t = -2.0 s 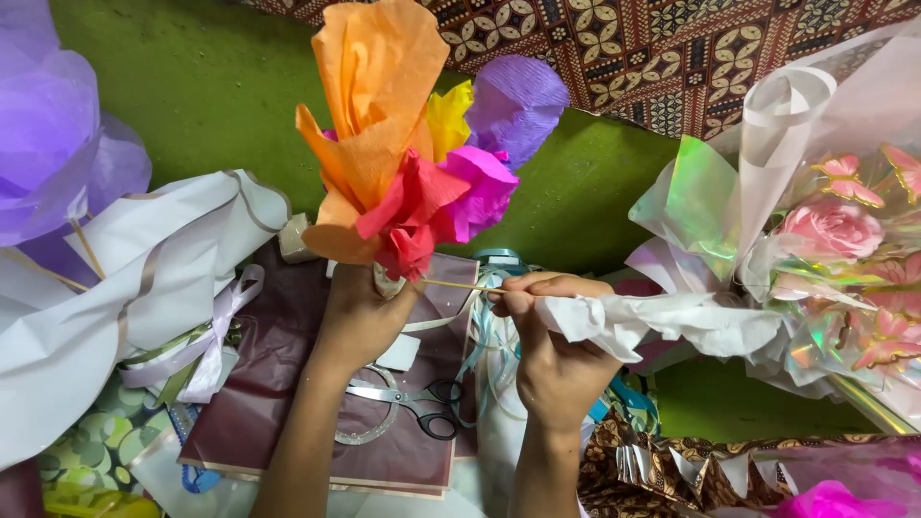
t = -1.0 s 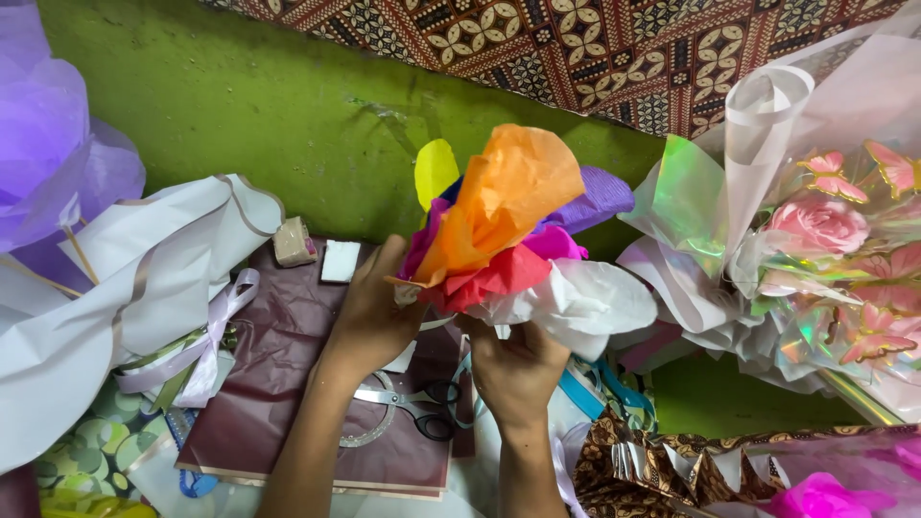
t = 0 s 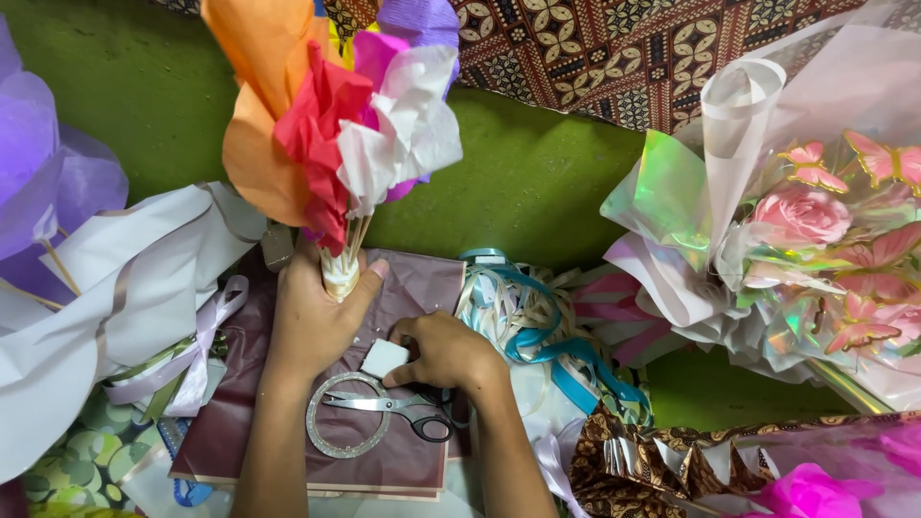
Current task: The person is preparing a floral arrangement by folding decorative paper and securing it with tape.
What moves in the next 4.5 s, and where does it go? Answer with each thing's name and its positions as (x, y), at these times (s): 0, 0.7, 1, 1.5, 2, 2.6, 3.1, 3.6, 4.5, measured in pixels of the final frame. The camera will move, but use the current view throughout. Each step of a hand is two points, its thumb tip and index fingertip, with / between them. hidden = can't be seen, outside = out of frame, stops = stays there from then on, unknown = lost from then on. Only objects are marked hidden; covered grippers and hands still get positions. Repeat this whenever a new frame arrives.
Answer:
bunch of multicolored paper flowers: (334, 132) (389, 160) (367, 173) (336, 160) (345, 165) (395, 194) (407, 209) (413, 217) (429, 245)
white paper flower on a stick: (400, 137) (454, 170) (431, 193) (398, 165) (391, 182) (414, 222) (415, 256) (385, 279) (408, 297)
small white foam block: (384, 358) (392, 272) (361, 267) (315, 260) (276, 254) stops
left hand: (376, 263)/(351, 257) (392, 285)/(365, 254) (339, 274)/(306, 255) (348, 269)/(328, 282) (372, 271)/(346, 255) (409, 340)/(397, 315) (413, 354)/(413, 307) (420, 355)/(415, 308) (424, 348)/(423, 330)
right hand: (392, 379)/(394, 345) (394, 297)/(399, 246) (392, 306)/(397, 251) (390, 308)/(388, 273) (390, 313)/(386, 280) (383, 307)/(396, 284) (373, 333)/(397, 296) (395, 327)/(416, 263) (434, 304)/(453, 257)

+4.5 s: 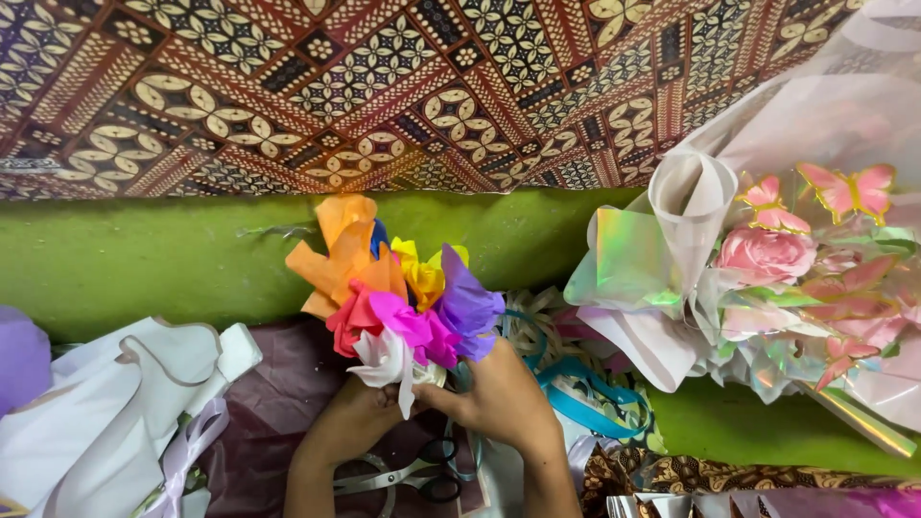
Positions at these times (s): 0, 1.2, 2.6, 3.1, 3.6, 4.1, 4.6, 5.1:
bunch of multicolored paper flowers: (399, 305) (449, 360) (514, 360) stops
white paper flower on a stick: (389, 363) hidden (480, 310) stops
roll of clear tape: (360, 489) (360, 489) outside stops
black-handled scissors: (400, 476) (400, 476) outside (412, 514) stops
pink and purple bouquet in batik wrap: (763, 496) (763, 496) (763, 496) (763, 496) (810, 492) (869, 487) outside outside
left hand: (415, 406)/(411, 385) (452, 432)/(454, 424) outside outside outside stops
right hand: (415, 384)/(424, 326) (511, 386)/(524, 350) outside/(425, 500) outside unknown

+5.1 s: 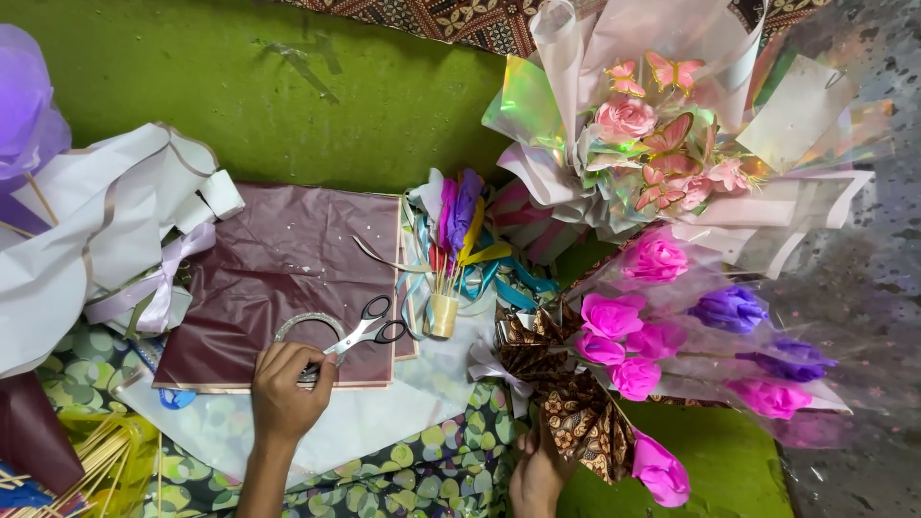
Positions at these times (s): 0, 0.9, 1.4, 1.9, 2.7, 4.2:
pink and purple bouquet in batik wrap: (659, 338) (686, 315) (674, 321) (671, 325) (673, 318) (676, 313)
left hand: (330, 355)/(324, 367) (536, 376)/(542, 318) (541, 350)/(525, 319) (538, 345)/(527, 317) (540, 343)/(526, 317) (598, 392)/(600, 357)
right hand: (545, 420)/(543, 428) (587, 410)/(610, 410) (582, 416)/(629, 406) (589, 406)/(602, 410) (550, 445)/(635, 445) (670, 408)/(707, 408)

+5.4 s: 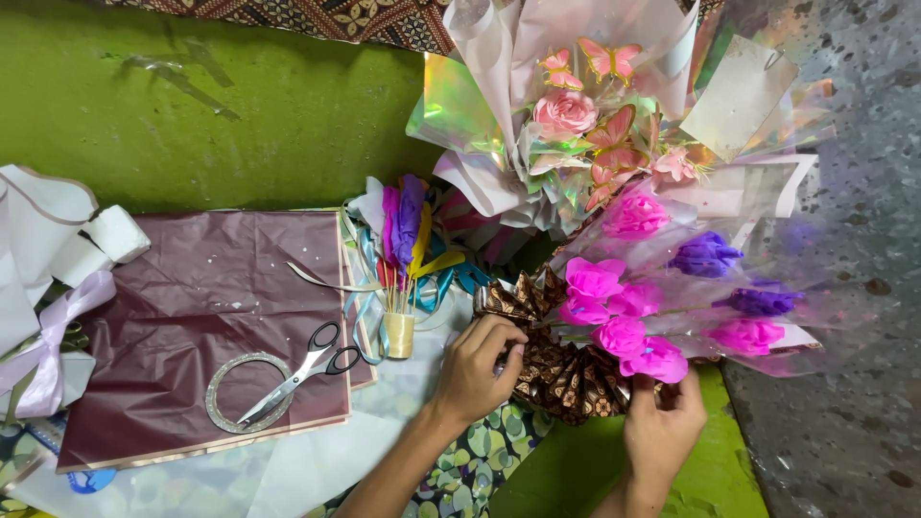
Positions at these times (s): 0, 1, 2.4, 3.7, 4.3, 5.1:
roll of clear tape: (249, 393) (249, 393) (249, 393) (353, 341) (367, 346) hidden
maroon wrapping paper with gold edge: (216, 331) (216, 331) (221, 326) (255, 326) (240, 373) (263, 459)
left hand: (520, 347)/(524, 340) (483, 364)/(486, 360) (151, 432)/(118, 406) (236, 431)/(215, 440) outside outside
right hand: (641, 368)/(653, 355) (443, 503)/(468, 517) (290, 371)/(324, 353) (330, 366)/(336, 346) (356, 434)/(340, 383) (505, 425)/(469, 400)

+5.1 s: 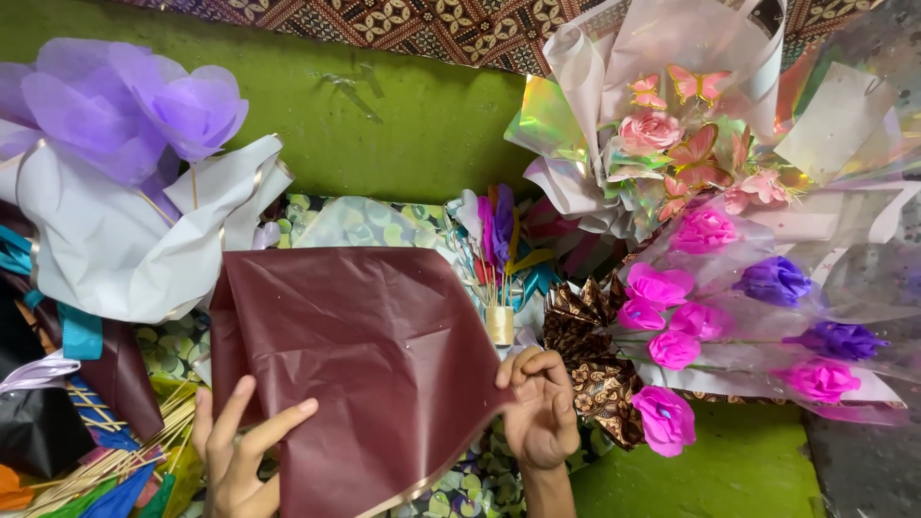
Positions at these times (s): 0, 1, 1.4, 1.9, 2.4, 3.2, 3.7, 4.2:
maroon wrapping paper with gold edge: (360, 367) (235, 229) (248, 242) (235, 260) (275, 307) (367, 375) (371, 401) (370, 393)
left hand: (305, 454)/(292, 457) (23, 278)/outside (17, 288)/outside outside (47, 496)/(68, 512) (352, 387)/(357, 369) (376, 304)/(341, 265) (326, 274)/(330, 274)
right hand: (555, 399)/(526, 373) (447, 318)/(447, 306) (479, 304)/(482, 301) (479, 278)/(482, 265) (503, 249)/(498, 244) (443, 374)/(435, 364) (383, 459)/(387, 455) (423, 438)/(467, 430)

